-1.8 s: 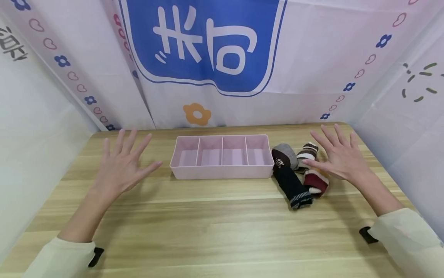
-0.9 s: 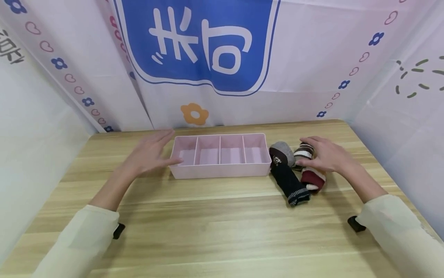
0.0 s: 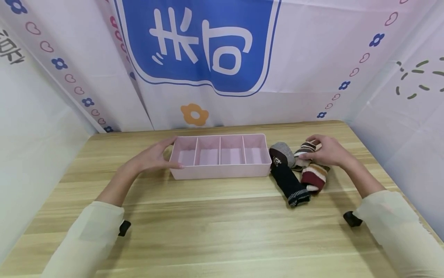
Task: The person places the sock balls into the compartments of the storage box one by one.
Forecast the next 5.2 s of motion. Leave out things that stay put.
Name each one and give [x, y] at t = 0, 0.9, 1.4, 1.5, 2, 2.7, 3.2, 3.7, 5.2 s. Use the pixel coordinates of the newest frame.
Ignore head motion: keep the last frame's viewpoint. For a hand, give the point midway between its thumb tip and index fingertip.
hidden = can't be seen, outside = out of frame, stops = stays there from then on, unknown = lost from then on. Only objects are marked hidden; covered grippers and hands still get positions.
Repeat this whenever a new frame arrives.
brown and white striped sock ball: [305, 153] [305, 144] [299, 140] [298, 139] [287, 142] [270, 140] [262, 141] [250, 145] [226, 148]
right hand: [296, 149] [300, 136] [294, 133] [292, 134] [280, 134] [266, 134] [257, 140] [245, 143] [221, 142]

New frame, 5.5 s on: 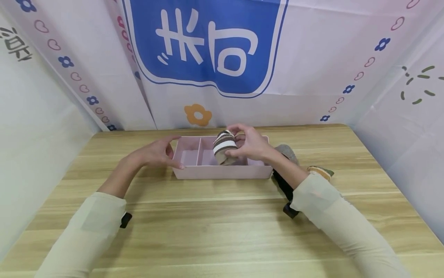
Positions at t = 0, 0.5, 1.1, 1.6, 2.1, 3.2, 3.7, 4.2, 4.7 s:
brown and white striped sock ball: [225, 148] [219, 149] [209, 146] [200, 146] [191, 146] [189, 154] stops
right hand: [221, 142] [214, 145] [204, 140] [196, 141] [187, 141] [180, 154] [185, 151] [205, 146] [230, 141]

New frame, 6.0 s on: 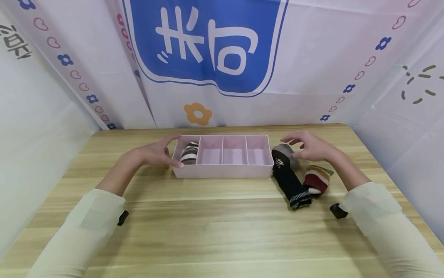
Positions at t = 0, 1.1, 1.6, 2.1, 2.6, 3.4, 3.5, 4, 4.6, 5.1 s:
grey and dark brown sock ball: [284, 156] [284, 155] [285, 152] [285, 143] [281, 139] [269, 141] [267, 141] [264, 142] [254, 142] [242, 142]
right hand: [279, 148] [280, 155] [283, 150] [283, 142] [279, 138] [266, 140] [265, 140] [261, 140] [251, 140] [240, 140]

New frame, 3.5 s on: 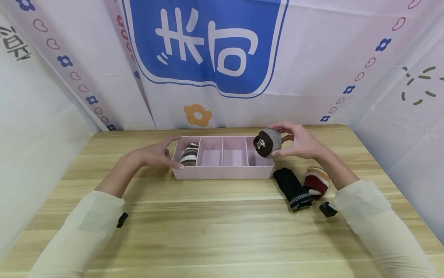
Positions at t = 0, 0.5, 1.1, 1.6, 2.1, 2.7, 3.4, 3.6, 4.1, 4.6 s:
grey and dark brown sock ball: [267, 143] [264, 144] [254, 143] [242, 144] [233, 146] [224, 147] [220, 147] [219, 148] [215, 148] [212, 150]
right hand: [265, 141] [261, 141] [251, 141] [240, 142] [230, 144] [221, 145] [215, 145] [215, 146] [211, 145] [207, 148]

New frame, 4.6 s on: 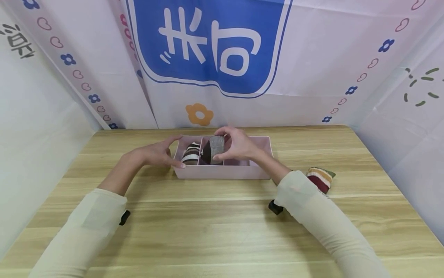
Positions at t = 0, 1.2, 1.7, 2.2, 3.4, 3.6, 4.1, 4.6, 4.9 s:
right hand: [209, 147] [205, 154] [208, 155] [212, 152] [251, 147] [257, 147] [270, 151] [286, 158] [298, 165]

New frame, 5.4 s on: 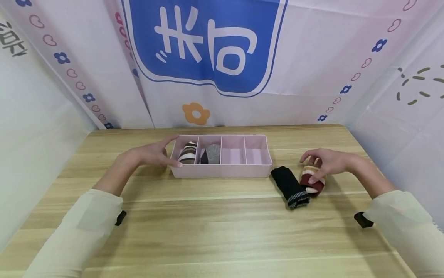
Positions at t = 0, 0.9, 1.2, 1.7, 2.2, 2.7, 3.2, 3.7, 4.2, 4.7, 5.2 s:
red, cream and orange sock ball: [312, 178] [304, 162] [303, 162] [300, 154] [292, 149] [281, 146] [271, 145] [257, 143] [247, 142] [242, 142] [235, 143]
right hand: [298, 172] [292, 161] [293, 159] [292, 151] [283, 145] [274, 142] [265, 140] [251, 139] [242, 139] [236, 138] [229, 139]

